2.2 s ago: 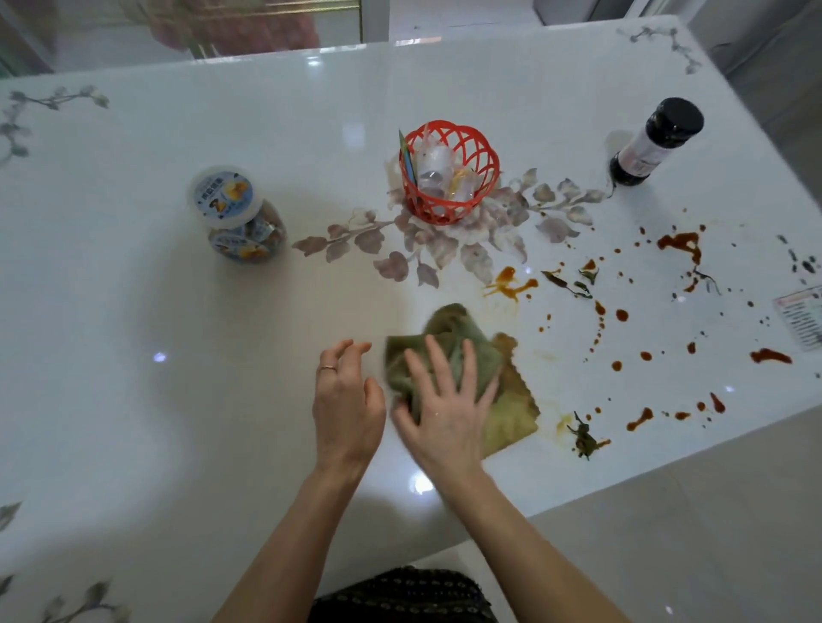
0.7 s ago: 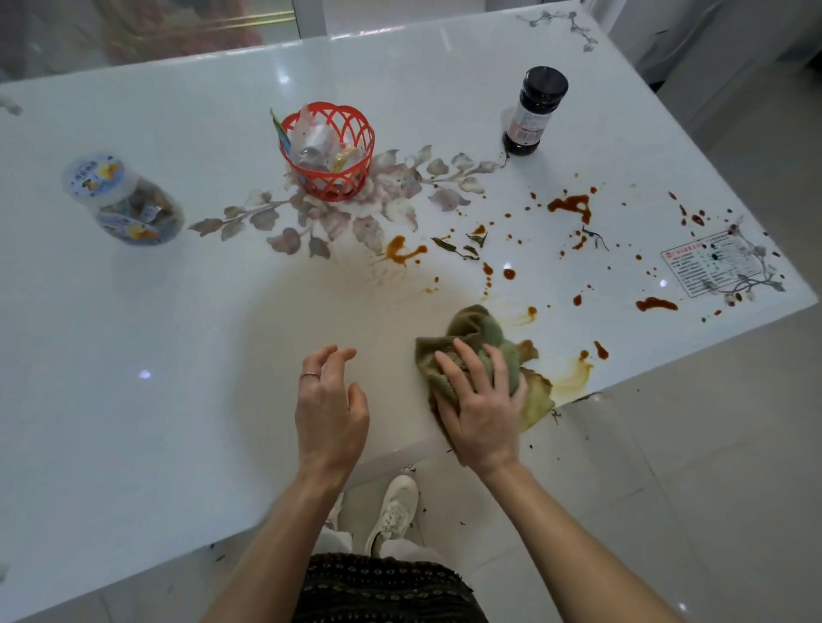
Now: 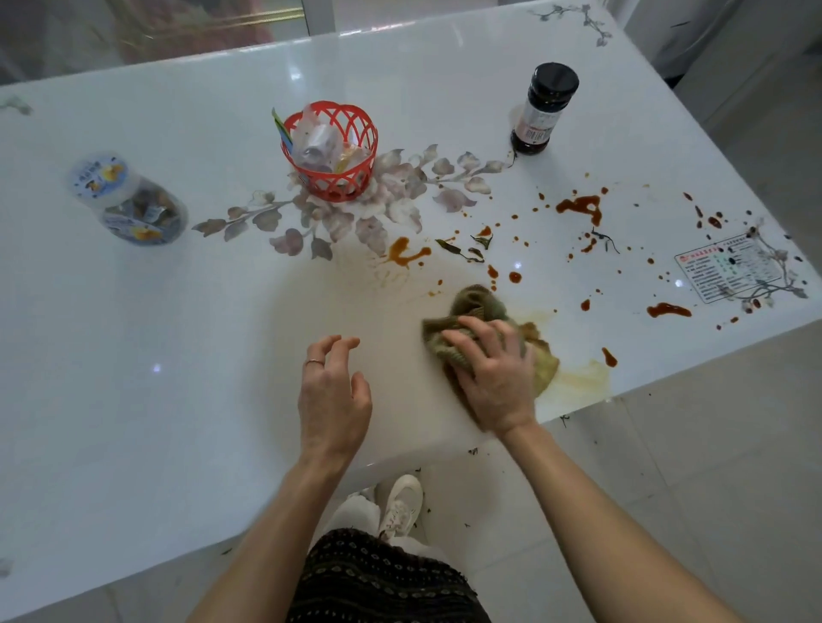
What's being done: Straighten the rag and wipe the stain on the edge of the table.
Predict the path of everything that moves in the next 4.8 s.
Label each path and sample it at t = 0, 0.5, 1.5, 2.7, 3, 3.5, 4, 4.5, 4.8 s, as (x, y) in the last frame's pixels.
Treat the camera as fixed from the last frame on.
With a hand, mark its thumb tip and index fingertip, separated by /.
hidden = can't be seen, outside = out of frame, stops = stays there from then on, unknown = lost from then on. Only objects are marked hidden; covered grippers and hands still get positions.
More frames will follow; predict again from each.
olive green cleaning rag: (488, 349) (437, 320) (379, 293) (406, 342) (379, 380) (411, 392) (503, 363) (447, 331) (424, 279)
left hand: (351, 373)/(354, 339) (333, 357)/(336, 323) (292, 326)/(292, 294) (256, 326)/(262, 294) (284, 337)/(288, 305) (311, 342)/(318, 312) (332, 355)/(341, 324) (343, 337)/(351, 306) (329, 326)/(340, 295)
right hand: (453, 357)/(453, 332) (403, 324)/(407, 299) (358, 295)/(351, 262) (363, 343)/(387, 312) (347, 415)/(337, 368) (376, 429)/(369, 378) (462, 360)/(477, 330) (410, 347)/(413, 309) (386, 280)/(393, 242)

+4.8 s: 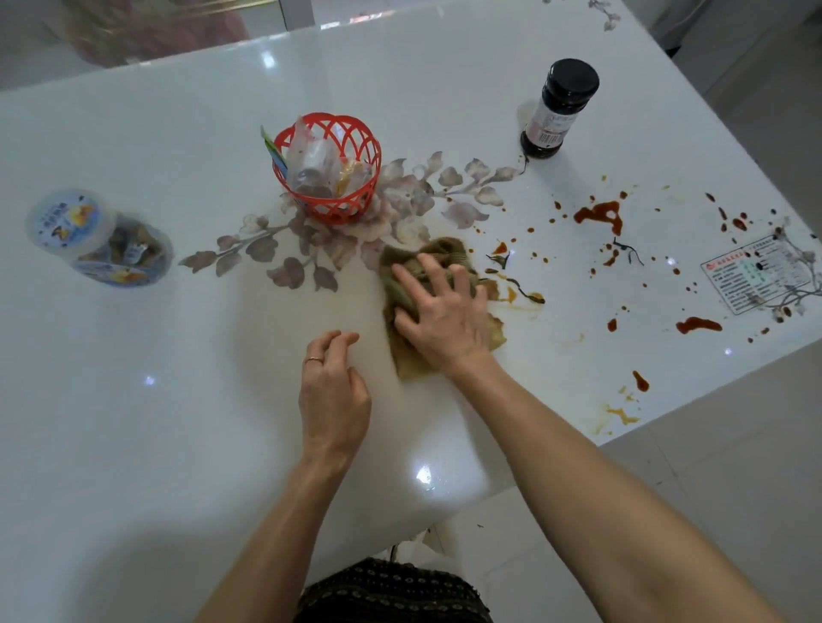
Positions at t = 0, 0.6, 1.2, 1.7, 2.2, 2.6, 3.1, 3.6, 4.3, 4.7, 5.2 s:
olive green cleaning rag: (439, 306) (476, 334) (453, 310) (427, 204) (439, 239) (463, 223) (497, 185) (527, 210) (511, 244) (507, 283) (532, 304)
left hand: (343, 370)/(351, 334) (333, 349)/(338, 314) (355, 325)/(359, 292) (369, 265)/(379, 236) (387, 255)/(395, 236) (408, 237)/(411, 210) (418, 241)/(421, 196) (416, 243)/(423, 196) (417, 241)/(424, 196) (425, 259)/(433, 208) (419, 289)/(428, 248)
right hand: (398, 310)/(403, 266) (427, 356)/(439, 300) (411, 308)/(425, 279) (382, 207)/(387, 178) (400, 251)/(404, 225) (422, 225)/(439, 199) (462, 164)/(490, 144) (499, 183)/(533, 169) (474, 236)/(493, 213) (467, 281)/(483, 251) (491, 300)/(502, 270)

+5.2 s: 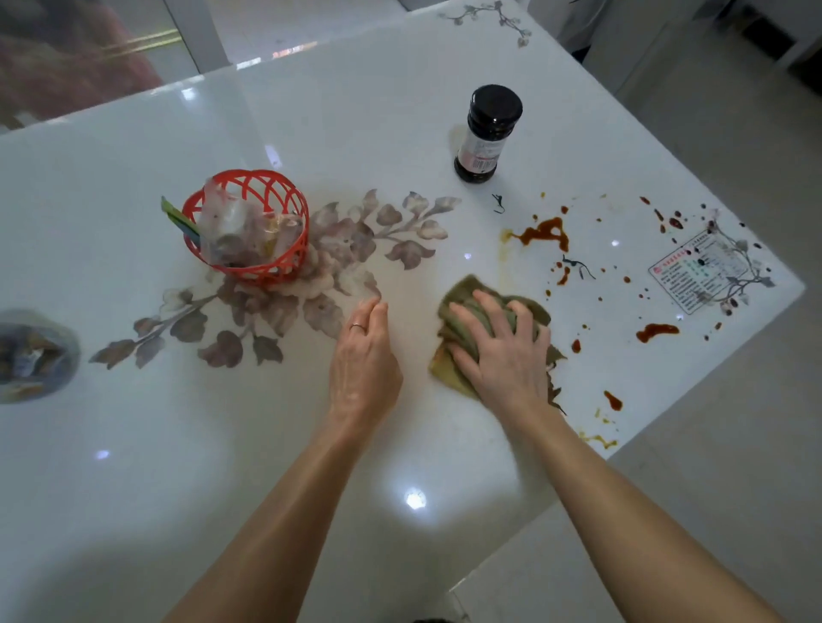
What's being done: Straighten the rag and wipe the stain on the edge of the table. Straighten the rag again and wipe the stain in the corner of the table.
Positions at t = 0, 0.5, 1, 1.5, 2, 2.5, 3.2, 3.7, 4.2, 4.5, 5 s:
olive green cleaning rag: (495, 340) (463, 377) (443, 376) (438, 410) (361, 412) (459, 490) (591, 449) (497, 385) (452, 417) (469, 410) (445, 413)
left hand: (373, 346)/(377, 299) (337, 402)/(347, 352) (326, 490)/(331, 432) (318, 505)/(319, 478) (311, 507)/(303, 520) (362, 487)/(355, 500) (423, 472)/(418, 483) (432, 457)/(427, 462) (424, 418)/(429, 392) (450, 399)/(447, 376) (409, 392)/(403, 397)
right hand: (452, 343)/(459, 307) (420, 391)/(420, 352) (393, 395)/(389, 352) (399, 446)/(384, 403) (319, 456)/(296, 409) (411, 549)/(397, 484) (577, 475)/(563, 435) (473, 412)/(506, 361) (471, 395)/(494, 323) (478, 377)/(458, 376) (439, 396)/(478, 353)

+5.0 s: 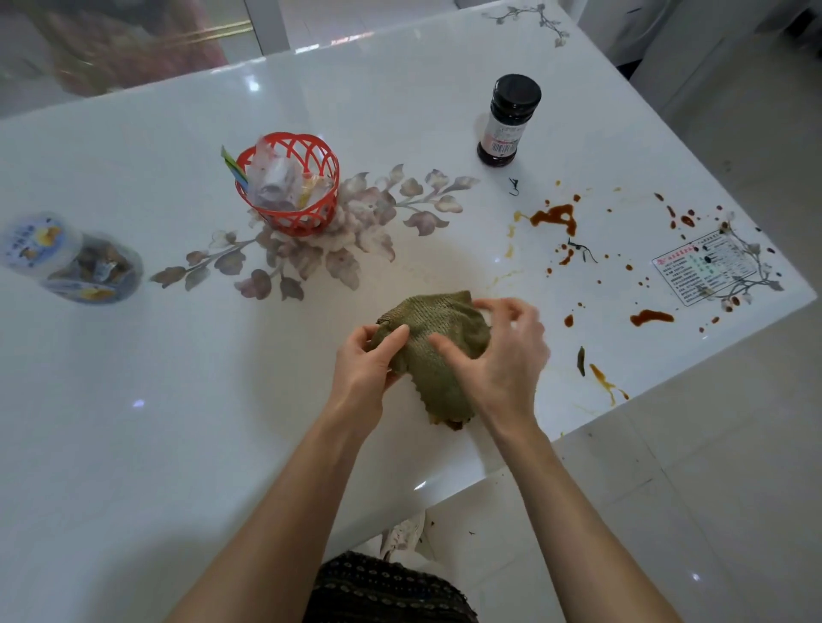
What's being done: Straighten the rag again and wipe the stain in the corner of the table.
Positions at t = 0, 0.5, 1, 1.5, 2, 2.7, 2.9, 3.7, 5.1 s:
olive green cleaning rag: (434, 349) (443, 346) (458, 334) (455, 340) (434, 368) (410, 345) (409, 388) (472, 392) (535, 398)
left hand: (405, 328)/(400, 333) (421, 339)/(424, 323) (403, 339)/(385, 305) (411, 316)/(430, 299) (377, 344)/(364, 320) (354, 321)/(363, 327) (357, 352)/(365, 344) (337, 358)/(349, 352) (401, 365)/(408, 359)
right hand: (429, 331)/(469, 303) (476, 298)/(470, 312) (496, 286)/(481, 279) (510, 322)/(489, 321) (454, 336)/(479, 309) (435, 412)/(428, 398) (413, 399)/(435, 381) (420, 412)/(446, 349) (489, 392)/(519, 356)

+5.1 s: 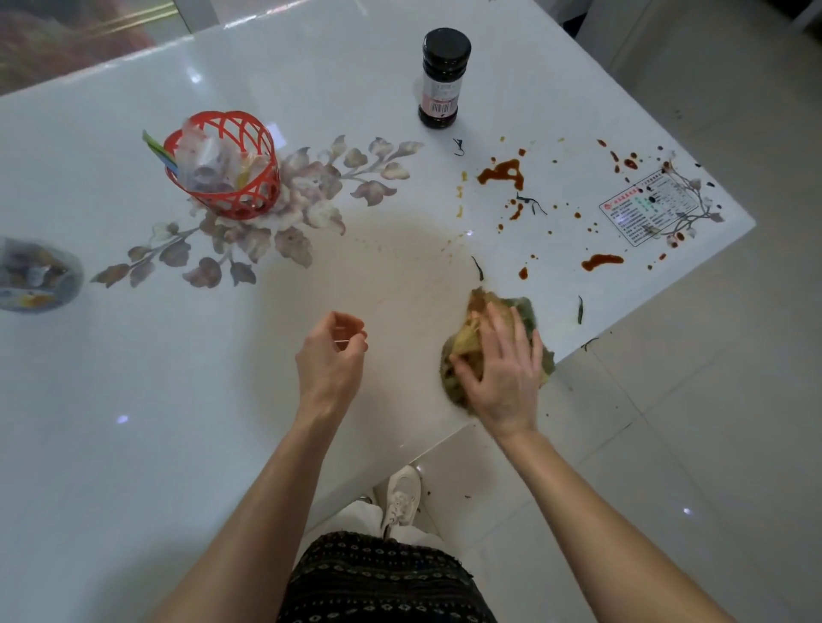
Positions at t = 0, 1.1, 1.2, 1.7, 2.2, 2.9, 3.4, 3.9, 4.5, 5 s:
olive green cleaning rag: (495, 351) (385, 326) (390, 293) (331, 284) (390, 274) (501, 292) (581, 297) (599, 295) (540, 245) (461, 250)
left hand: (357, 334)/(364, 326) (291, 329)/(295, 297) (285, 328)/(287, 292) (267, 315)/(264, 280) (269, 312)/(272, 278) (410, 298)/(398, 260) (465, 281)/(425, 235) (464, 282)/(426, 236) (432, 275)/(422, 233) (395, 252)/(396, 248)
right hand: (449, 351)/(477, 313) (334, 351)/(334, 303) (345, 311)/(350, 267) (273, 309)/(279, 263) (340, 291)/(354, 248) (452, 294)/(473, 256) (541, 308)/(547, 270) (560, 311)/(562, 272) (496, 250)/(501, 220) (417, 269)/(413, 224)

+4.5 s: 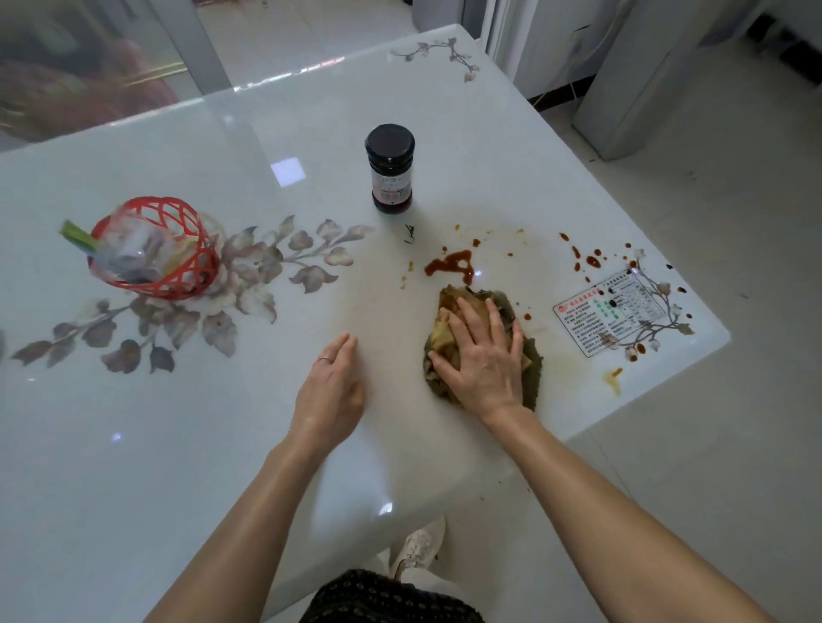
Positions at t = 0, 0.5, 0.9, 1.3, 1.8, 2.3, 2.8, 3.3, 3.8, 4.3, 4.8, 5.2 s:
olive green cleaning rag: (480, 349) (393, 350) (357, 329) (379, 286) (310, 278) (413, 266) (433, 274) (464, 277) (475, 320) (507, 332) (532, 355) (536, 389)
left hand: (353, 379)/(350, 331) (314, 353)/(311, 353) (277, 331)/(273, 349) (236, 318)/(235, 338) (258, 299)/(265, 323) (326, 289)/(331, 313) (361, 293)/(354, 270) (371, 305)/(356, 270) (375, 309)/(358, 269) (368, 316)/(359, 277) (369, 332)/(362, 292) (399, 371)/(390, 330)
right hand: (430, 353)/(445, 315) (342, 368)/(346, 318) (304, 346)/(305, 304) (325, 290)/(341, 255) (259, 292)/(263, 253) (367, 255)/(391, 225) (387, 265)/(413, 236) (423, 262)/(454, 239) (429, 311)/(456, 278) (462, 324)/(486, 289) (488, 337)/(521, 311) (493, 365)/(531, 342)

